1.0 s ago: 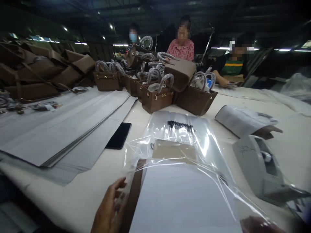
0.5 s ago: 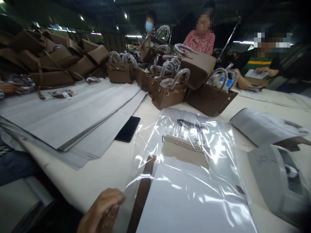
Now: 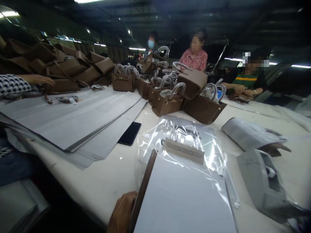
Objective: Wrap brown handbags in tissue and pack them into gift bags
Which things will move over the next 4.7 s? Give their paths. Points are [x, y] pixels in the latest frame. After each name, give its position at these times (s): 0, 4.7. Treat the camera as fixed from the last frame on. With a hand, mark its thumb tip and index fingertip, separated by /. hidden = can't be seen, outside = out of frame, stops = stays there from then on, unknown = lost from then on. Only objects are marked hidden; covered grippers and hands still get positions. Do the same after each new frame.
brown handbag wrapped in white tissue: [180, 197] outside
clear plastic gift bag with black logo: [184, 165] [194, 230]
left hand: [139, 203]/[139, 199] [242, 137]/[212, 135]

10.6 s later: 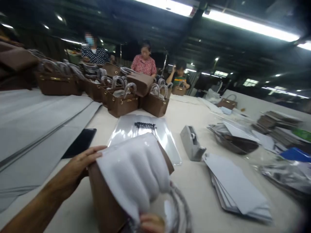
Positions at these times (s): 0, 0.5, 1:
brown handbag wrapped in white tissue: [131, 181] [138, 185] [140, 176]
left hand: [105, 152]/[107, 150] [123, 151]/[124, 149] [131, 141]/[132, 145]

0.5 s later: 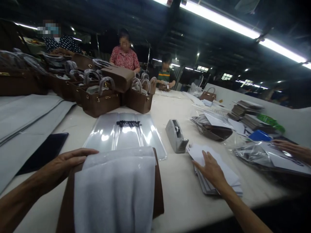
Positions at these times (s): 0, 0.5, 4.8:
brown handbag wrapped in white tissue: [114, 191] [122, 172] [106, 163]
tan cardboard base insert: [214, 165] [213, 164] [177, 134]
left hand: [92, 156]/[97, 153] [105, 142]/[109, 147] [124, 140]/[116, 138]
right hand: [195, 161]/[204, 151] [194, 155]/[199, 153] [160, 120]/[166, 124]

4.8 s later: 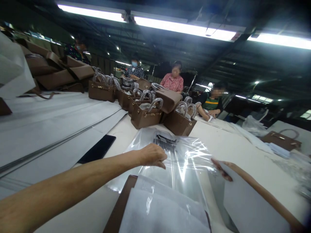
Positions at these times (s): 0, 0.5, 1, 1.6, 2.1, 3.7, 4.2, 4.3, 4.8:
clear plastic gift bag with black logo: [168, 159] [160, 162] [157, 161] [154, 160] [154, 162] [155, 157] [156, 159] [154, 158] [154, 157]
tan cardboard base insert: [250, 204] [226, 212] [209, 210] [208, 202] [214, 205] [225, 209] [226, 205] [226, 204] [227, 201]
left hand: [163, 169]/[157, 163] [160, 158]/[162, 160] [163, 162]/[161, 160] [135, 146]/[136, 148] [122, 158]/[124, 165] [178, 163]/[177, 167] [184, 159]/[180, 159] [184, 161]/[180, 162] [183, 163]/[180, 164]
right hand: [211, 160]/[219, 169] [201, 183]/[208, 194] [187, 174]/[185, 174] [184, 171]/[191, 177] [190, 176]/[195, 183] [232, 173]/[220, 169] unknown

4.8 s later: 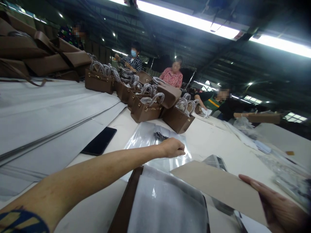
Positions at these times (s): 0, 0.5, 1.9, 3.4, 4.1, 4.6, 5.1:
clear plastic gift bag with black logo: [158, 149] [160, 149] [165, 155] [164, 154] stops
tan cardboard base insert: [221, 186] [191, 164] [167, 157] stops
white paper sheet: [253, 225] [253, 225] [253, 225] [253, 225] [213, 213] [182, 203] [172, 198]
left hand: [184, 154]/[181, 156] [196, 159]/[192, 160] [130, 166]/[141, 159] [105, 202]/[108, 189] [169, 205]/[176, 193] [176, 204]/[180, 193] [163, 145]/[163, 148]
right hand: [246, 182]/[240, 178] [197, 165]/[192, 165] [202, 191]/[197, 192] unknown

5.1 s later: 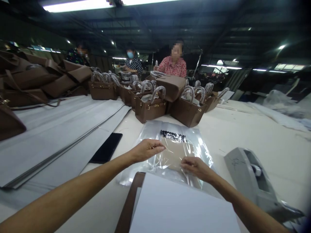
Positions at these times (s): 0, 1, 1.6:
left hand: [165, 147]/[167, 149] [135, 153]/[136, 155] [147, 157]/[149, 154]
right hand: [182, 164]/[184, 169] [218, 192]/[217, 187] [231, 191]/[233, 185]

